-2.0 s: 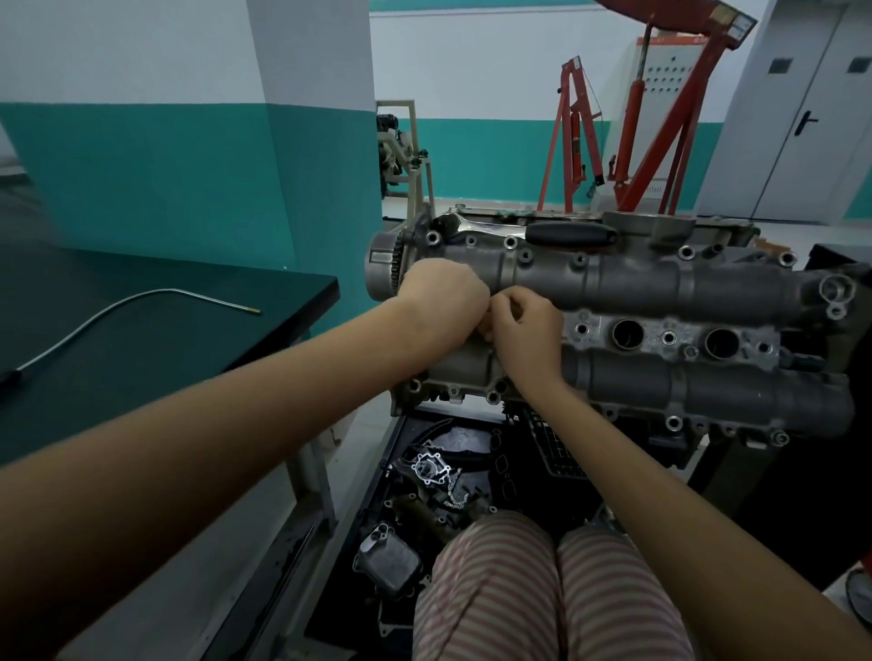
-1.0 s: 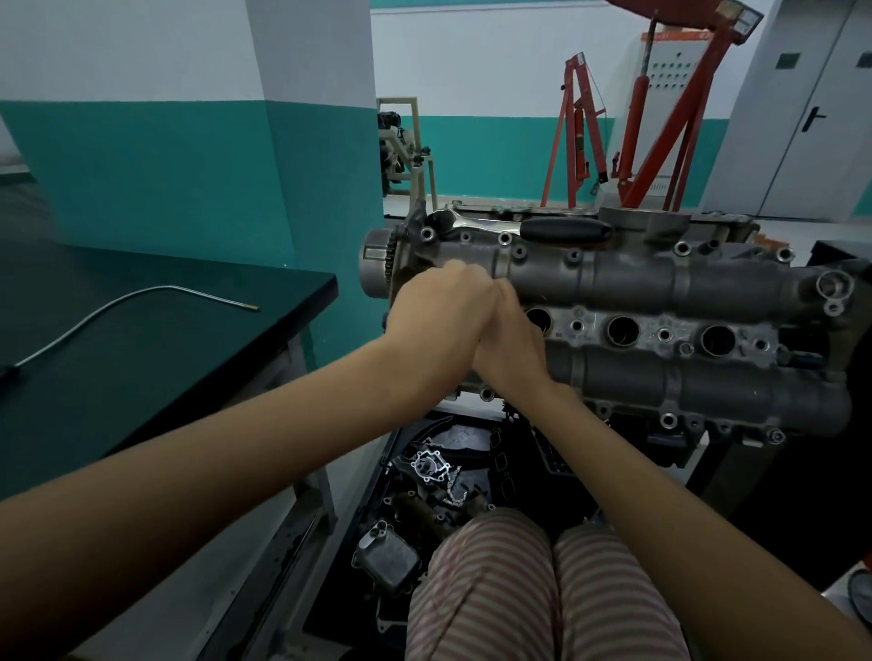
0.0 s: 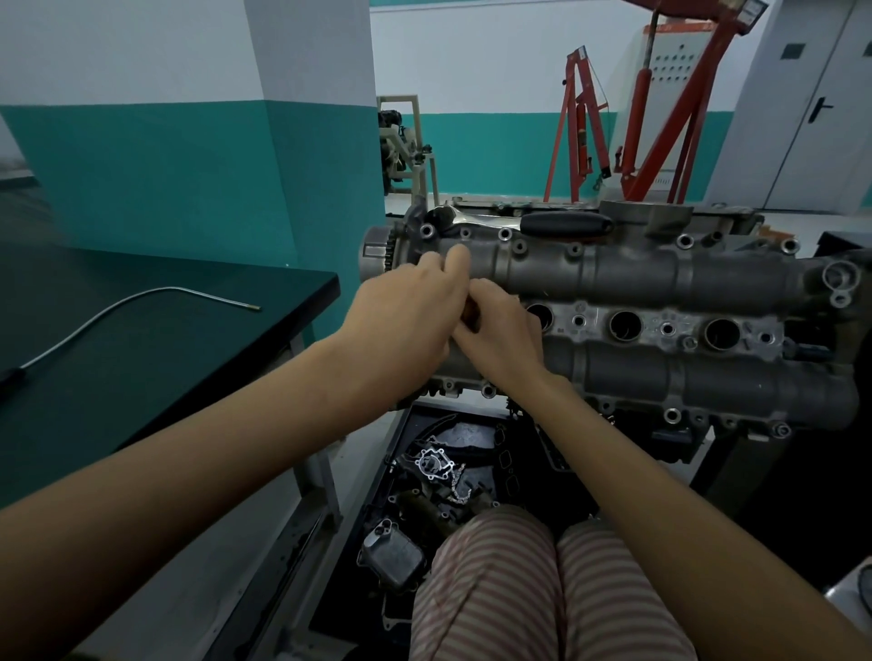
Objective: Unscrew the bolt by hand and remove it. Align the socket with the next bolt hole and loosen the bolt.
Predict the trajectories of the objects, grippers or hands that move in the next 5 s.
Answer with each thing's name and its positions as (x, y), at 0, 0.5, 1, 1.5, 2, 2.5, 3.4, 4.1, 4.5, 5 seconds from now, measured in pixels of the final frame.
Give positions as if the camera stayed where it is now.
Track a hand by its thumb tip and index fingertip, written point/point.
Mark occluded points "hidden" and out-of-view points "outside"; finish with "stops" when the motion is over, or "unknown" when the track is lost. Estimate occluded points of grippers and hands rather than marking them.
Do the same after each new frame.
chrome socket with extension bar: hidden hidden hidden hidden hidden (440, 304) (382, 285) (379, 312) (368, 327) (324, 359)
spark plug: hidden hidden hidden hidden hidden hidden (456, 304) (456, 288) (455, 279) (335, 269)
left hand: (442, 295)/(443, 277) (440, 289)/(439, 279) (436, 271)/(425, 276) (457, 264)/(414, 285) (453, 293)/(455, 307) (415, 274)/(389, 301) (370, 262)/(344, 308) (437, 295)/(405, 320) (447, 279)/(406, 323) (376, 246)/(370, 273)
right hand: (450, 311)/(460, 320) (451, 316)/(445, 309) (449, 309)/(444, 283) (435, 318)/(450, 295) (511, 295)/(491, 265) (507, 306)/(479, 283) (450, 315)/(454, 298) (456, 293)/(451, 284) (469, 275)/(462, 266) (352, 276)/(371, 266)

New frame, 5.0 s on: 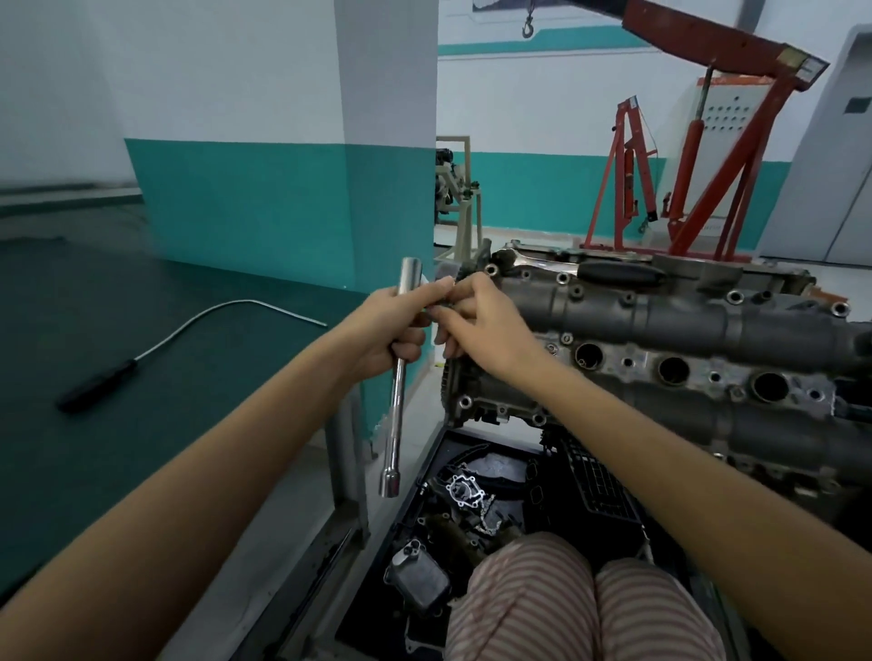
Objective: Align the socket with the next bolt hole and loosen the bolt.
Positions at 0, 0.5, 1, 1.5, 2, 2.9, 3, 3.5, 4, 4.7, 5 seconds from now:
chrome socket with extension bar: (399, 375) (383, 353) (340, 347) (295, 359) (298, 334) (651, 362) (661, 393) (605, 363) (601, 355) (597, 345) (590, 353)
spark plug: (433, 303) (387, 289) (284, 318) hidden hidden (253, 348) stops
left hand: (452, 282)/(444, 305) (390, 275)/(393, 277) (292, 293)/(290, 314) (268, 339)/(255, 344) (275, 279)/(288, 304) (590, 242)/(614, 271) (612, 299)/(626, 329) (580, 309)/(574, 357) (632, 317)/(654, 304) (620, 351)/(608, 333) (625, 350)/(597, 339)
right hand: (431, 306)/(446, 299) (367, 324)/(364, 358) (326, 313)/(317, 337) (294, 357)/(286, 351) (292, 330)/(283, 321) (623, 324)/(613, 355) (628, 350)/(623, 381) (594, 352)/(599, 331) (603, 352)/(596, 361) (582, 369)/(591, 329) (585, 357)/(598, 346)

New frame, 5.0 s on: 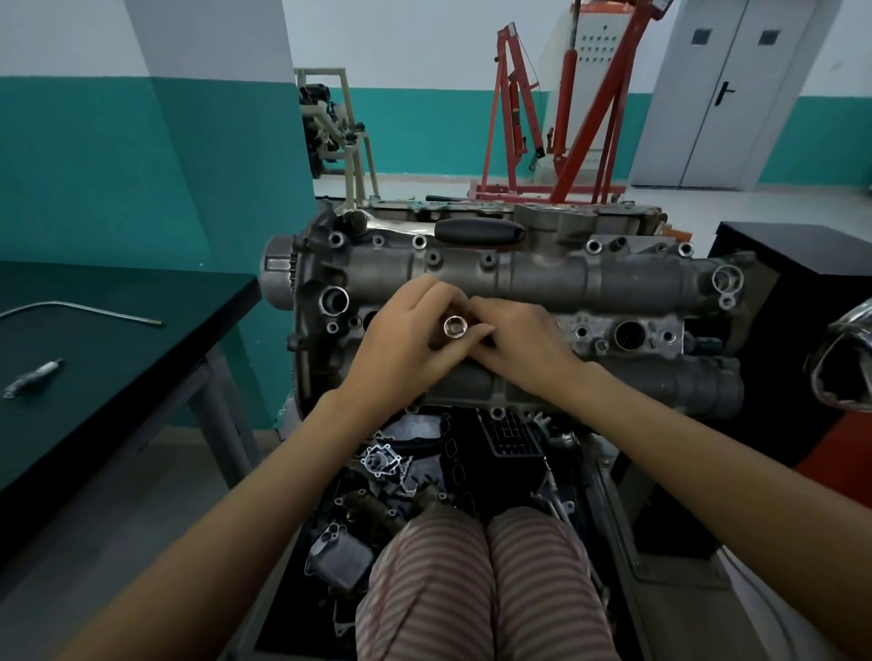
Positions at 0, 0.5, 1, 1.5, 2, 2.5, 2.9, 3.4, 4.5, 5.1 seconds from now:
left hand: (487, 323)/(459, 312) (486, 317)/(449, 328) (467, 318)/(445, 332) (472, 327)/(444, 344) (481, 324)/(447, 351) (482, 325)/(445, 348) (475, 317)/(442, 346) stops
right hand: (454, 331)/(468, 315) (453, 332)/(465, 317) (452, 333)/(476, 326) (460, 337)/(470, 334) (461, 336)/(470, 339) (458, 338)/(469, 339) (446, 340)/(468, 338) (449, 340)/(475, 328) (458, 333)/(472, 324) (447, 334)/(470, 321)

